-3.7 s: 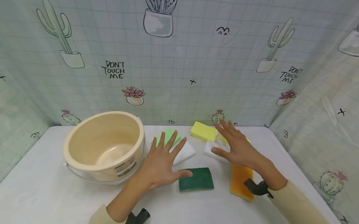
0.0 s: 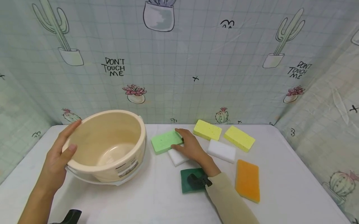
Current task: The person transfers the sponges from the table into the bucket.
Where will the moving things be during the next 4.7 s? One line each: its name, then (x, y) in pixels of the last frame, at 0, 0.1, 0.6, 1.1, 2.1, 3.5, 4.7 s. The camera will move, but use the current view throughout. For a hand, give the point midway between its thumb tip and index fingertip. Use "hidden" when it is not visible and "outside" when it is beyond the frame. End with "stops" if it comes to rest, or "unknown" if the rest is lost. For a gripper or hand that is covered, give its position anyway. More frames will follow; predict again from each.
light green sponge: (167, 142) (167, 142) (166, 141) (167, 140) (169, 126) (142, 114) (105, 130)
right hand: (172, 138) (172, 137) (170, 138) (171, 138) (176, 127) (152, 116) (115, 126)

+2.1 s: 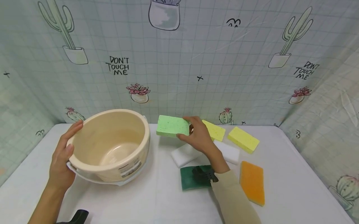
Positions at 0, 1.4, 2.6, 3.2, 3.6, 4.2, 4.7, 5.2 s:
light green sponge: (173, 126) (147, 113) (109, 129) (109, 129) (109, 129) (125, 152) stops
right hand: (179, 127) (156, 115) (119, 125) (117, 126) (116, 126) (117, 125) (117, 136) (117, 145)

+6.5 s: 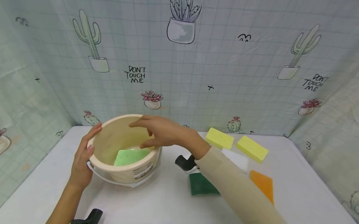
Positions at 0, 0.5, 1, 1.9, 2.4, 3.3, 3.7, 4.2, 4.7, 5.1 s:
yellow sponge: (219, 139) (219, 139) (219, 139) (219, 139) (219, 139) (221, 138) (221, 138) (222, 134) (221, 131) (215, 127)
right hand: (133, 137) (167, 138) (187, 142) (214, 135) (221, 136) (224, 139) (225, 140) (226, 138) (226, 133) (219, 131)

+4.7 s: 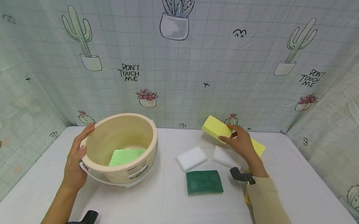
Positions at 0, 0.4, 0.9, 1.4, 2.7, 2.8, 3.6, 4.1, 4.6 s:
yellow sponge: (217, 129) (209, 126) (194, 119) (173, 120) (121, 134) (120, 135) (112, 144) (111, 145) (123, 155)
right hand: (223, 131) (215, 130) (201, 124) (181, 124) (131, 133) (129, 136) (121, 143) (119, 142) (122, 140)

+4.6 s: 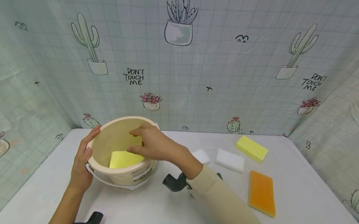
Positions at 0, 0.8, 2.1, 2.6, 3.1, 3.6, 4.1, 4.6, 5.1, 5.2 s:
dark green scouring sponge: (219, 176) (219, 176) (219, 176) (219, 176) (219, 176) (219, 176) (206, 184) stops
right hand: (127, 142) (142, 141) (195, 151) (207, 164) (213, 174) (215, 180) (216, 183) stops

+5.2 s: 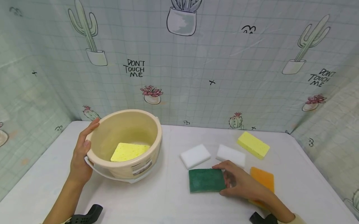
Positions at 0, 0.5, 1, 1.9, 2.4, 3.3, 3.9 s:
dark green scouring sponge: (207, 180) (206, 179) (205, 176) (196, 152) (176, 140) (135, 130) (122, 136)
right hand: (216, 181) (216, 180) (216, 177) (208, 154) (190, 144) (151, 133) (134, 136)

